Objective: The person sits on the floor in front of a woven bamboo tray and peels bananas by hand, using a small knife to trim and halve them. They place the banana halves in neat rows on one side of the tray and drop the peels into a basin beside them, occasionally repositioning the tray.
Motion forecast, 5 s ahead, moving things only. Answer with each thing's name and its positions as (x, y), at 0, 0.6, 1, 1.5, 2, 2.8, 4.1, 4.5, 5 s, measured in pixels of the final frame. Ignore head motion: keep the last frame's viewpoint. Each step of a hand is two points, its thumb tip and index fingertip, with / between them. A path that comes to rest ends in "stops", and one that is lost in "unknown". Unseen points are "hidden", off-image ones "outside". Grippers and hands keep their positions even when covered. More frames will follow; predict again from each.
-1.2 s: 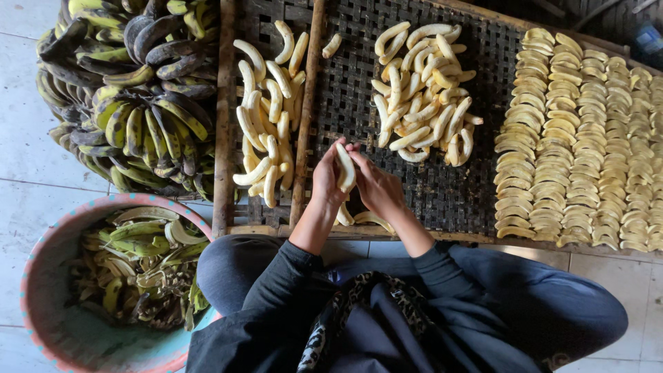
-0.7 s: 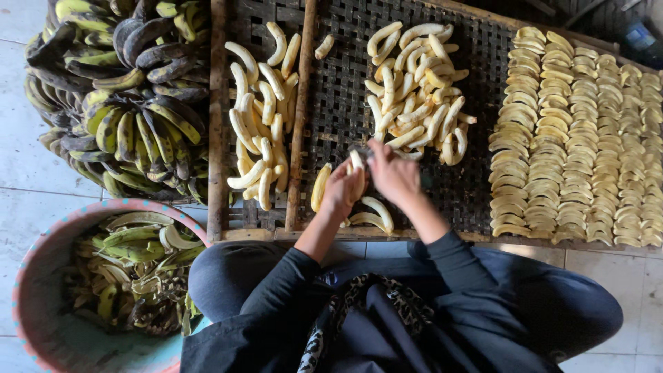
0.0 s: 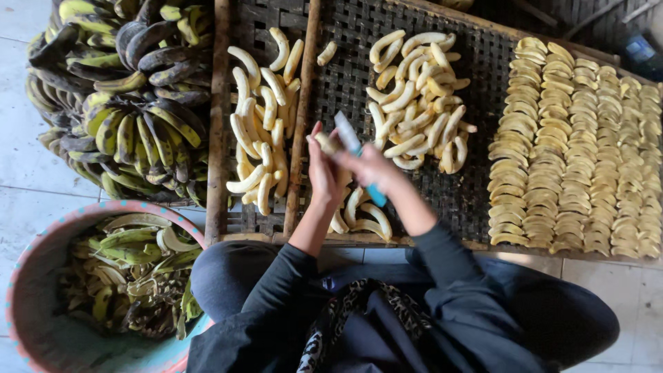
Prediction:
small knife with blue handle: (358, 157) (385, 192) (454, 237) (376, 190) (351, 188) (341, 189) hidden hidden (359, 175)
peeled banana: (328, 145) (330, 164) (338, 161) (328, 163) (307, 159) (321, 165) (337, 192) (350, 202) (350, 202)
peeled banana: (391, 123) (391, 123) (391, 123) (391, 123) (391, 123) (391, 123) hidden (394, 111) (337, 163)
left hand: (313, 142)/(319, 127) (302, 148)/(316, 136) (314, 144)/(325, 131) (312, 139)/(320, 130) (282, 136)/(291, 132) (298, 141)/(310, 139) (366, 191)/(364, 170) (350, 149)/(343, 132) (313, 138)/(330, 131)
right hand: (337, 153)/(346, 161) (388, 198)/(391, 182) (457, 219)/(463, 209) (382, 201)/(380, 201) (351, 192)/(350, 171) (344, 193)/(338, 172) (382, 132)/(384, 119) (390, 116)/(389, 108) (367, 188)/(365, 165)

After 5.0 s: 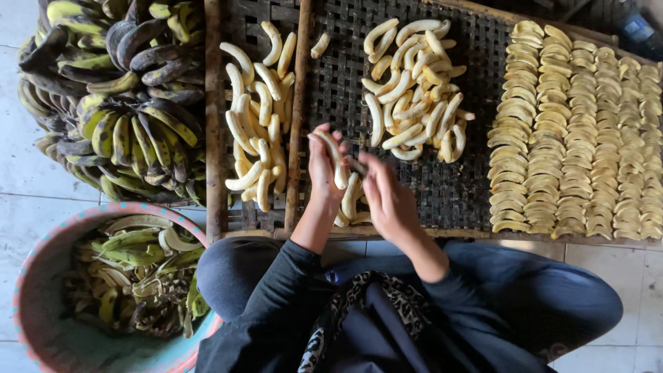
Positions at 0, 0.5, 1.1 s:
small knife with blue handle: (357, 167) (352, 196) (354, 182)
peeled banana: (335, 156) (336, 163) (342, 171)
left hand: (309, 132)/(326, 125) (308, 137)/(321, 139) (318, 140)/(330, 143)
right hand: (365, 180)/(363, 157) (359, 204)/(356, 182) (356, 186)/(353, 166)

